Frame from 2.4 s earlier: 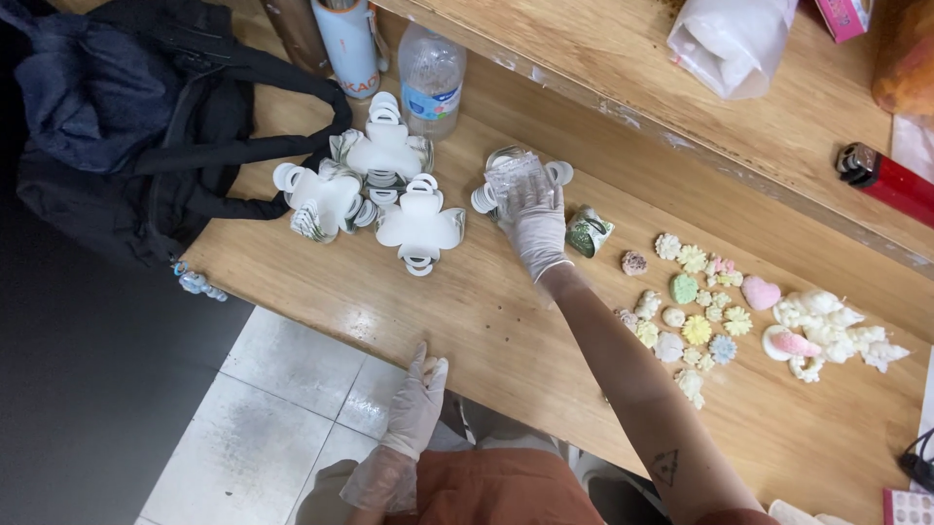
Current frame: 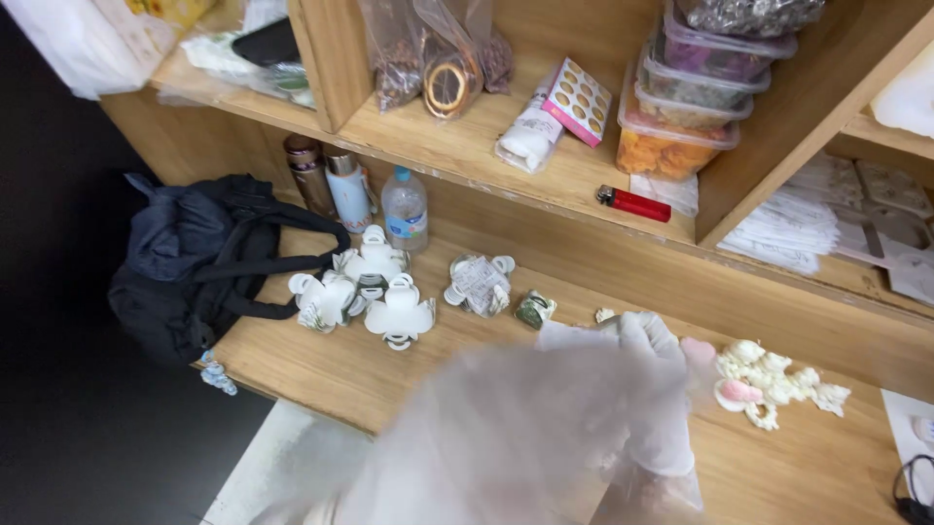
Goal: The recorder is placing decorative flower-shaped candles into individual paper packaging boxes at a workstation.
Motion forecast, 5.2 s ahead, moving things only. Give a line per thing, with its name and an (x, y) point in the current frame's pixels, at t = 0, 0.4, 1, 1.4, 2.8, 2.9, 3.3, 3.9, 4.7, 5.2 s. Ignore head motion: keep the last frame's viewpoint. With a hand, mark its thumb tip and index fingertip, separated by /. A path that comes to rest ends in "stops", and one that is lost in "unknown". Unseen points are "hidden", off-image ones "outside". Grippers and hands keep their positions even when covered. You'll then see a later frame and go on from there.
small printed plastic bag: (578, 340) (514, 352) (449, 304) (442, 317) (441, 313) (439, 318) (436, 310) (456, 319) (462, 338) (433, 349)
left hand: (555, 452)/(540, 414) (487, 363)/(494, 333) (446, 309)/(464, 301) (431, 309)/(444, 295) (445, 333)/(435, 328) (445, 326)/(437, 335) (454, 331)/(442, 344) (454, 333)/(421, 312) (404, 312)/(407, 314) (406, 320)/(422, 312)
right hand: (611, 314)/(597, 328) (554, 299)/(545, 317) (467, 317)/(479, 286) (478, 309)/(478, 297) (450, 345)/(453, 325) (452, 342)/(457, 311) (463, 330)/(475, 323) (486, 319)/(498, 315) (475, 333)/(480, 331) (447, 340)/(456, 324)

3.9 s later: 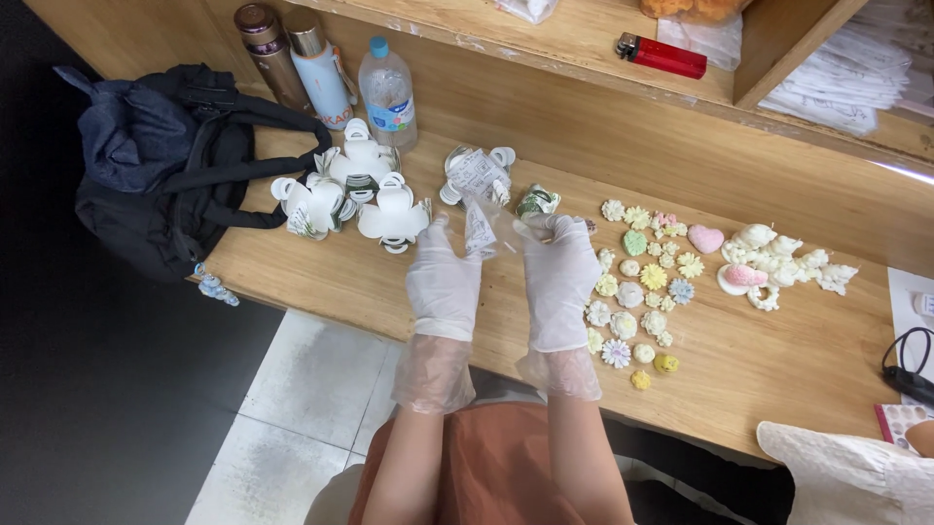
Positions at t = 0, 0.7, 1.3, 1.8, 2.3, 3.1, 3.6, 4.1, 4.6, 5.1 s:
small printed plastic bag: (483, 227) (490, 249) (459, 260) (450, 265) (426, 263) (473, 284) (459, 281) (459, 278) (449, 257) (413, 254)
green flower candle: (635, 242) (635, 242) (635, 242) (635, 242) (635, 242) (635, 242) (608, 257) (621, 235) (559, 238) (463, 309)
left hand: (481, 244)/(444, 220) (426, 220)/(431, 223) (428, 228)/(447, 221) (425, 232)/(438, 241) (400, 236)/(427, 247) (455, 251)/(471, 260) (442, 249)/(460, 258) (442, 246)/(461, 257) (415, 236)/(439, 233) (363, 240)/(396, 216)
right hand: (517, 228)/(531, 224) (505, 244)/(511, 241) (474, 251)/(484, 234) (471, 248)/(482, 235) (549, 273)/(552, 266) (610, 244)/(618, 249) (612, 248)/(622, 253) (627, 225)/(634, 221) (577, 227)/(566, 229) (479, 295)/(465, 289)

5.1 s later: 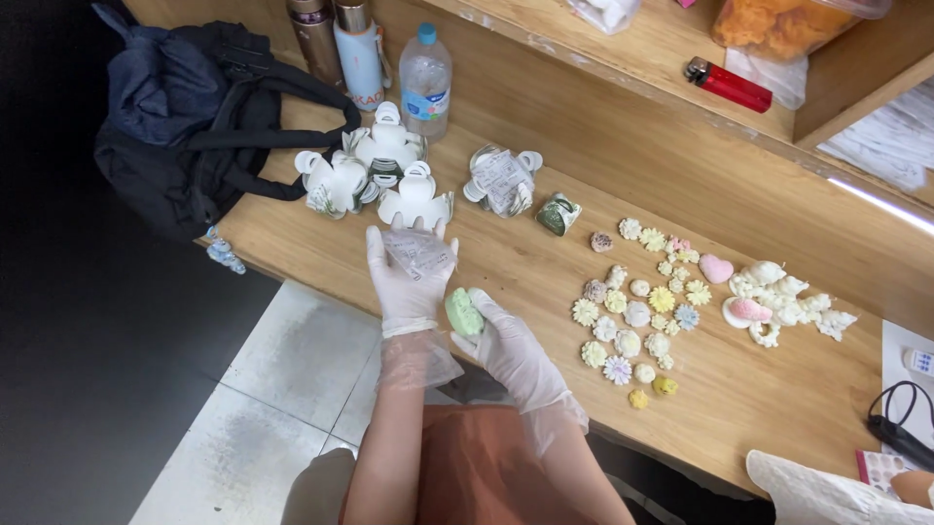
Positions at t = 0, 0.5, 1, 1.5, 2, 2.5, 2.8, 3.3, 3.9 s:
small printed plastic bag: (417, 252) (414, 252) (433, 255) (448, 250) (453, 245) (453, 243) (462, 248) (453, 247) (462, 254)
green flower candle: (464, 312) (428, 302) (433, 295) (439, 272) (439, 255) (440, 251) (454, 255) (452, 255) (453, 248)
left hand: (367, 233)/(402, 210) (357, 231)/(389, 193) (389, 236)/(409, 197) (409, 237)/(433, 192) (416, 226)/(435, 193) (431, 236)/(435, 195) (427, 235)/(438, 194) (432, 236)/(425, 199) (427, 230)/(441, 204)
right hand: (482, 299)/(466, 292) (471, 304)/(456, 293) (472, 309)/(457, 294) (485, 298)/(474, 280) (479, 283)/(477, 267) (472, 280)/(478, 247) (483, 278)/(490, 255) (476, 280)/(479, 260) (470, 276)/(480, 251)

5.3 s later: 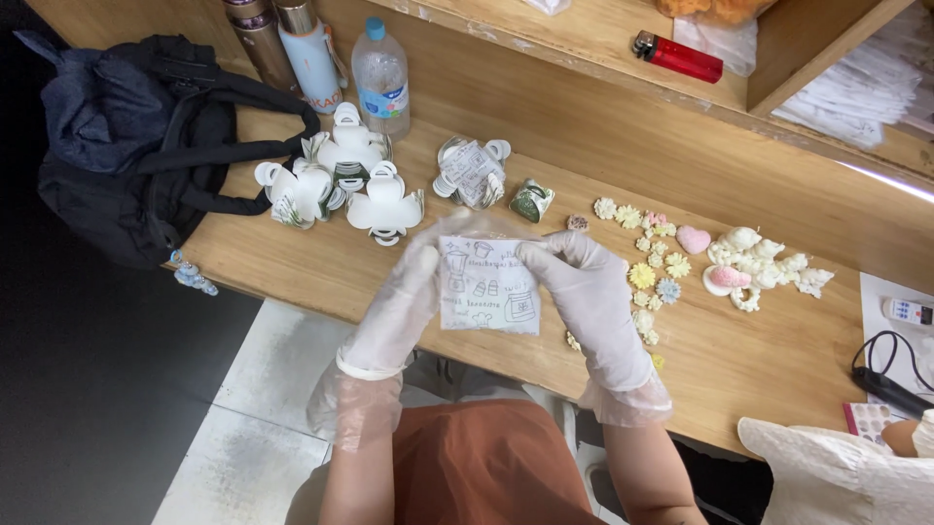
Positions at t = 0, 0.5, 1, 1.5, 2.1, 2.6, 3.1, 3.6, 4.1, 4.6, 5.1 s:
small printed plastic bag: (489, 283) (498, 290) (497, 305) (490, 301) (483, 293) (510, 249) (466, 261) (490, 289) (489, 311) (480, 315) (484, 326)
green flower candle: hidden hidden hidden hidden hidden (510, 259) (480, 253) (501, 292) (496, 313) (488, 313) (492, 324)
left hand: (431, 244)/(464, 214) (462, 252)/(474, 211) (442, 264)/(470, 256) (470, 271)/(470, 258) (470, 261)/(466, 237) (436, 249)/(428, 222) (432, 241)/(456, 231) (460, 273)/(479, 270) (477, 302)/(491, 299) (483, 335)/(487, 310) (469, 310)/(482, 321)
right hand: (527, 254)/(528, 256) (529, 243)/(526, 203) (537, 261)/(534, 260) (543, 270)/(526, 267) (498, 268)/(503, 265) (530, 245)/(531, 234) (529, 270)/(530, 275) (526, 265)/(518, 272) (510, 286)/(515, 298) (495, 307)/(498, 311) (504, 312)/(495, 314)

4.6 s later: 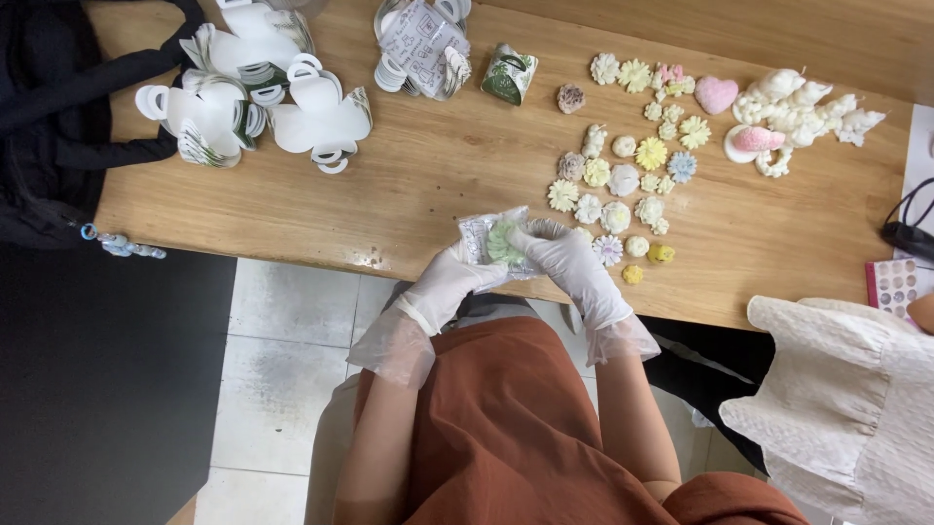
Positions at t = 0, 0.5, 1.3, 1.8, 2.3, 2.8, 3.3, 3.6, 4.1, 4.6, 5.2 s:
small printed plastic bag: (496, 245) (503, 255) (544, 252) (541, 257) (525, 241) (453, 271) (458, 240) (455, 238) stops
green flower candle: (505, 242) (511, 253) (548, 249) (544, 255) (530, 241) (458, 268) (456, 237) (454, 235) (454, 236) (449, 237) (447, 233)
white and green folding paper box: (320, 115) (320, 115) (320, 115) (307, 116) (284, 215) (439, 239) (439, 237) (427, 233) (422, 229) stops
left hand: (501, 267)/(505, 238) (485, 240)/(501, 248) (345, 163)/(358, 165) (386, 149)/(388, 161) (426, 230)/(429, 239) (440, 275)/(453, 284) (460, 284)/(466, 289) (456, 286)/(458, 298) (464, 283)/(438, 252) stops
right hand: (511, 237)/(517, 239) (523, 240)/(514, 240) (568, 241)/(555, 244) (565, 245)/(552, 249) (549, 235)/(534, 233) (473, 260)/(467, 258) (463, 237)/(461, 236) (465, 236)/(465, 233) (472, 237)/(472, 239) stops

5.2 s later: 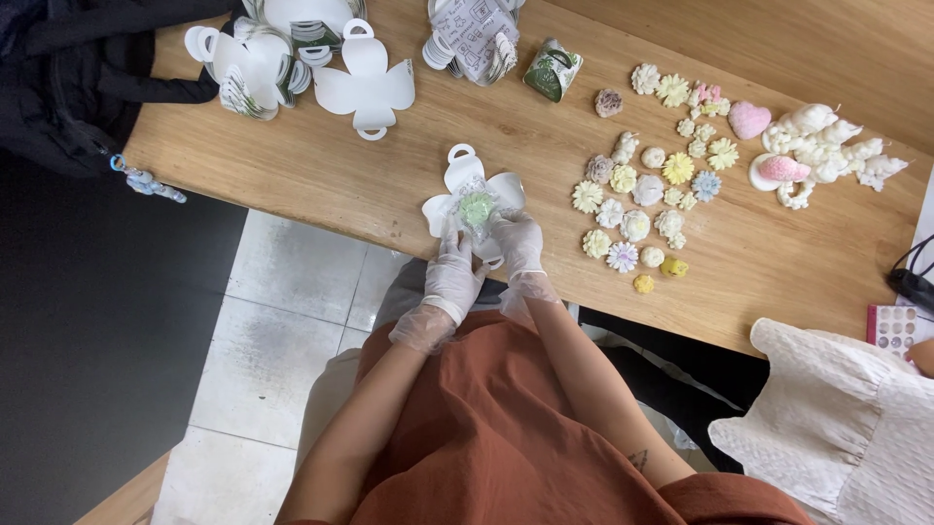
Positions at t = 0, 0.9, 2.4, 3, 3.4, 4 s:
small printed plastic bag: (474, 211) (475, 212) (469, 197) (469, 197) (464, 177) (463, 175)
green flower candle: (474, 209) (475, 209) (468, 195) (468, 195) (465, 173) (464, 171)
white and green folding paper box: (473, 207) (472, 207) (465, 201) (473, 190) (464, 175) (465, 173)
left hand: (486, 268)/(466, 234) (488, 268)/(467, 229) (426, 195)/(408, 167) (440, 191)/(421, 175) (447, 175)/(424, 166) (447, 174)/(429, 150)
right hand: (493, 212)/(499, 220) (502, 207)/(505, 204) (487, 243)/(492, 252) (505, 202)/(513, 210) (484, 175)/(503, 182) (482, 172)/(506, 178)

